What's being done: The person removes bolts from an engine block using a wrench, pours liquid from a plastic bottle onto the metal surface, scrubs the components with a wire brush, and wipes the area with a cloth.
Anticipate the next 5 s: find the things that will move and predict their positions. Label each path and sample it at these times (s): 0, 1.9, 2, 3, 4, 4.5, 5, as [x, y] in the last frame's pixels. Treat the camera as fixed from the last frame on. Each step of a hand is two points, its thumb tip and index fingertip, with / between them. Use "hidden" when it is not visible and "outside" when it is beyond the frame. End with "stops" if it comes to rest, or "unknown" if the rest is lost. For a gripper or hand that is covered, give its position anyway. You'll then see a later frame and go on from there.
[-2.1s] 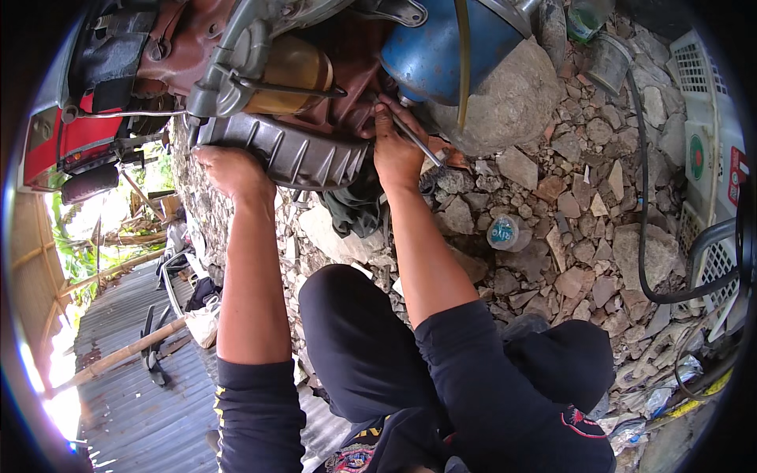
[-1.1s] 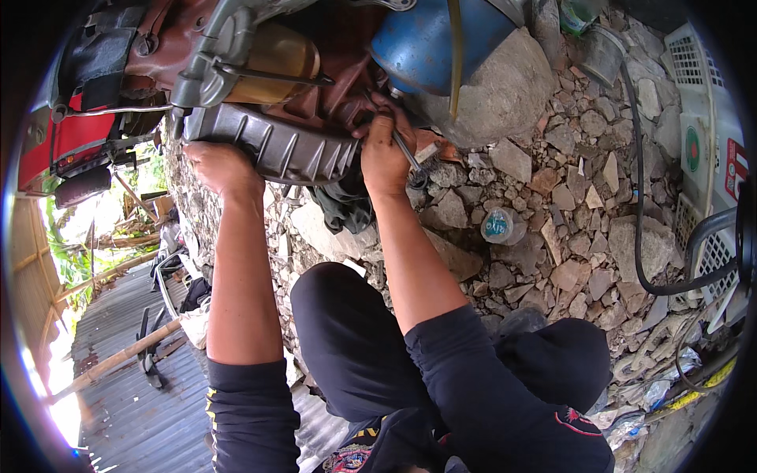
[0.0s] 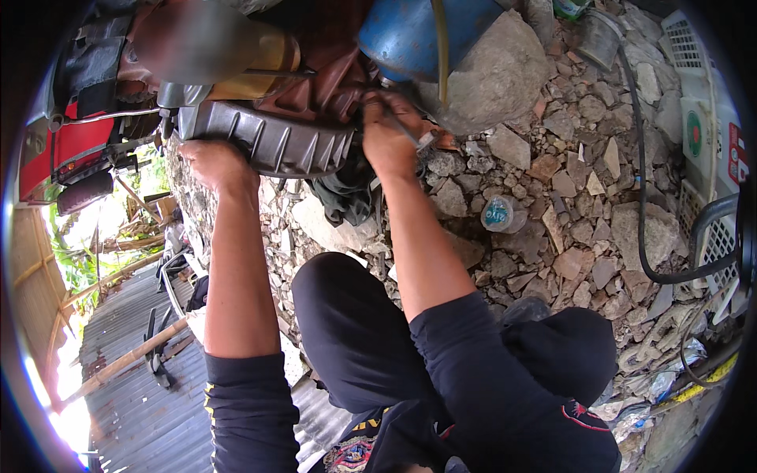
slim metal hand tool: [405, 128] [348, 149] [359, 143] [379, 114] [295, 109] [291, 127] [321, 110]
left hand: [217, 142]/[181, 146] [209, 145]/[186, 149] [211, 142]/[188, 145] [207, 141]/[188, 144] [196, 136]/[222, 124] [198, 136]/[226, 126] [195, 138]/[220, 130]
right hand: [372, 93]/[373, 92] [324, 110]/[320, 103] [325, 110]/[321, 103] [326, 97]/[326, 97] [260, 113]/[263, 100] [255, 113]/[257, 98] [264, 102]/[270, 95]

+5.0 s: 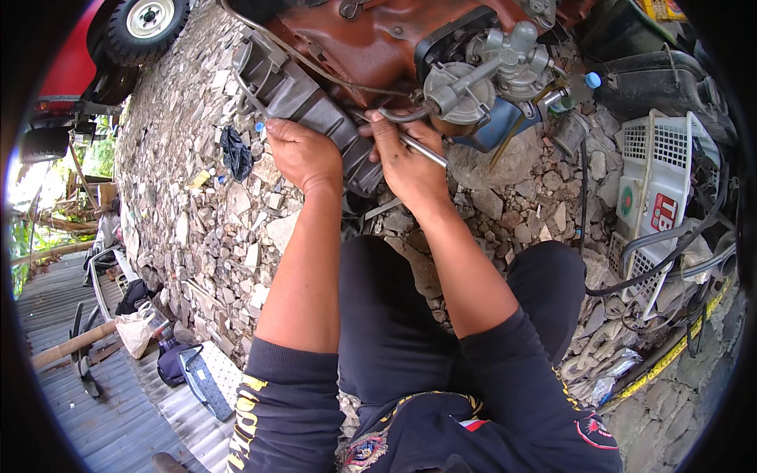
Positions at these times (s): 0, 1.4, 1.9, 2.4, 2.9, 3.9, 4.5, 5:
slim metal hand tool: [416, 145] [390, 150] [414, 161] [360, 133] [374, 137] [359, 141] [349, 134] [367, 126]
left hand: [267, 118]/[275, 121] [271, 117]/[286, 119] [272, 116]/[290, 120] [270, 115]/[283, 119] [271, 117]/[280, 122] [269, 118]/[281, 122] [278, 113]/[293, 119] [280, 112]/[298, 117]
right hand: [373, 119]/[367, 113] [366, 136]/[362, 123] [378, 145]/[372, 129] [335, 117]/[331, 102] [343, 120]/[339, 105] [335, 114]/[329, 102] [318, 100]/[310, 88] [327, 97]/[319, 84]

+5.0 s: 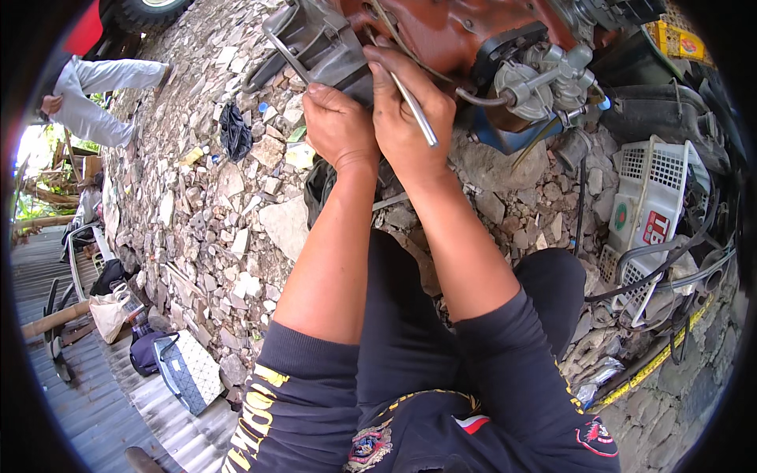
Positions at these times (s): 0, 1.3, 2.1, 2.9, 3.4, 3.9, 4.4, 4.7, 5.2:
slim metal hand tool: [413, 108] [387, 123] [406, 103] [404, 101] [381, 67] [380, 69] [378, 64] [380, 75] [385, 74]
left hand: [312, 82]/[325, 93] [310, 84]/[321, 96] [307, 84]/[318, 96] [304, 83]/[313, 92] [304, 81]/[312, 91] stops
right hand: [376, 71]/[370, 56] [376, 89]/[364, 75] [369, 76]/[368, 68] [429, 126]/[423, 115] [406, 117]/[397, 81] [408, 120]/[395, 84] [408, 114]/[395, 81] [406, 115]/[396, 84] [410, 108]/[398, 78]

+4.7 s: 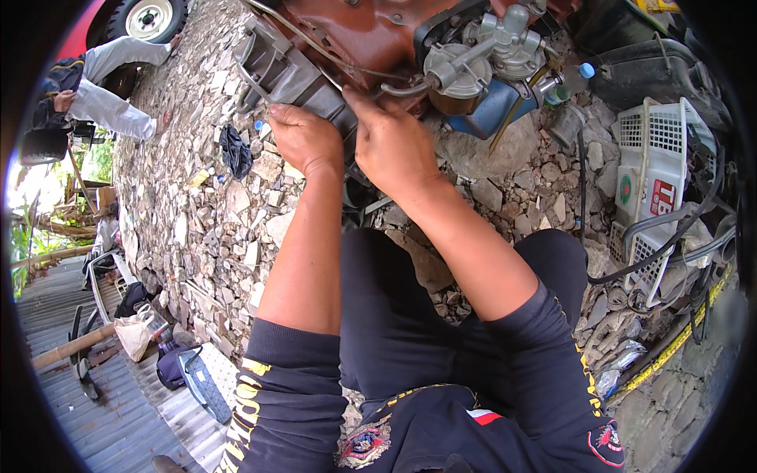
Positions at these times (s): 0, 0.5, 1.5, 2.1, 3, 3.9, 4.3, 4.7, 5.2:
slim metal hand tool: [336, 85] [338, 83] [352, 85] [339, 87] [360, 95] [368, 111] [368, 107] [386, 117] [454, 168]
right hand: [366, 118]/[352, 90] [367, 110]/[353, 84] [379, 125]/[368, 99] [368, 125]/[356, 95] [400, 145]/[382, 111] [403, 133]/[384, 111] [410, 142]/[392, 120] [426, 153]/[406, 121] [488, 200]/[469, 172]

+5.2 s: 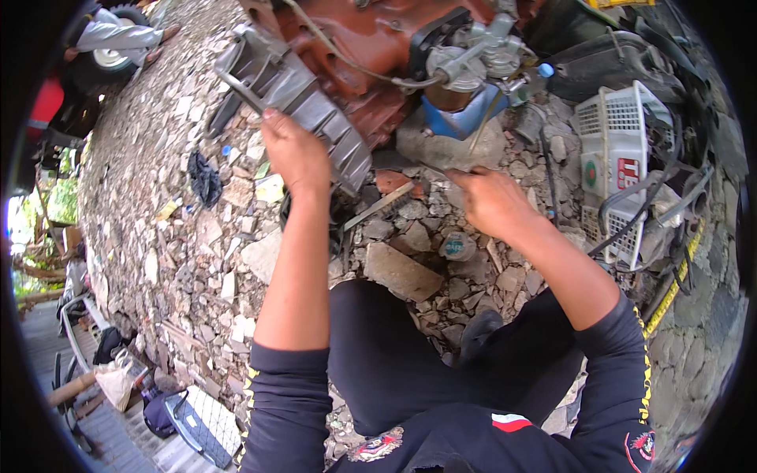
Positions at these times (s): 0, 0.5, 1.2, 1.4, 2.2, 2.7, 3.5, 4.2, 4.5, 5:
slim metal hand tool: [438, 170] [486, 187] [370, 219] [355, 228] [369, 245] hidden hidden hidden hidden hidden
clear plastic bottle with blue cap: [525, 86] [525, 86] [530, 85] [541, 83] [546, 123] [430, 177] [399, 162] [384, 88] outside hidden
left hand: [269, 112]/[279, 120] [470, 202]/[464, 197] [366, 244]/[361, 244] [352, 254]/[349, 258] [371, 271]/[361, 268] [443, 233]/[436, 204] [421, 183]/[428, 183] [337, 153]/[381, 201] [401, 160]/[408, 210] [383, 187]/[385, 212]
right hand: [474, 196]/[452, 172] [503, 179]/[503, 172] [520, 86]/[535, 80] [532, 80]/[546, 80] [554, 139]/[548, 104] [438, 195]/[423, 161] [443, 175]/[416, 135] [377, 115]/[356, 43] [462, 44]/outside [323, 108]/[245, 49]

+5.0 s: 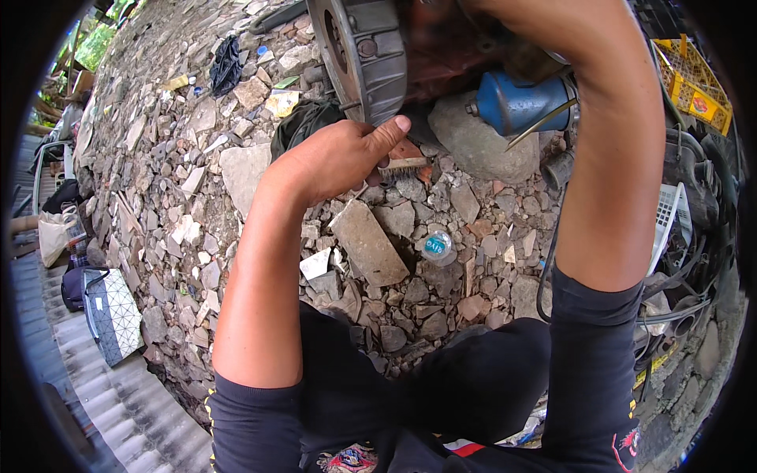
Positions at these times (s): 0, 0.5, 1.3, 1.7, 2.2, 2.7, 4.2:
clear plastic bottle with blue cap: hidden hidden outside outside outside [396, 9] outside
left hand: [410, 122]/[392, 159] [395, 122]/[353, 162] [376, 123]/[340, 152] [383, 123]/[343, 154] [374, 126]/[336, 156] [352, 122]/[321, 155] [363, 120]/[333, 139]

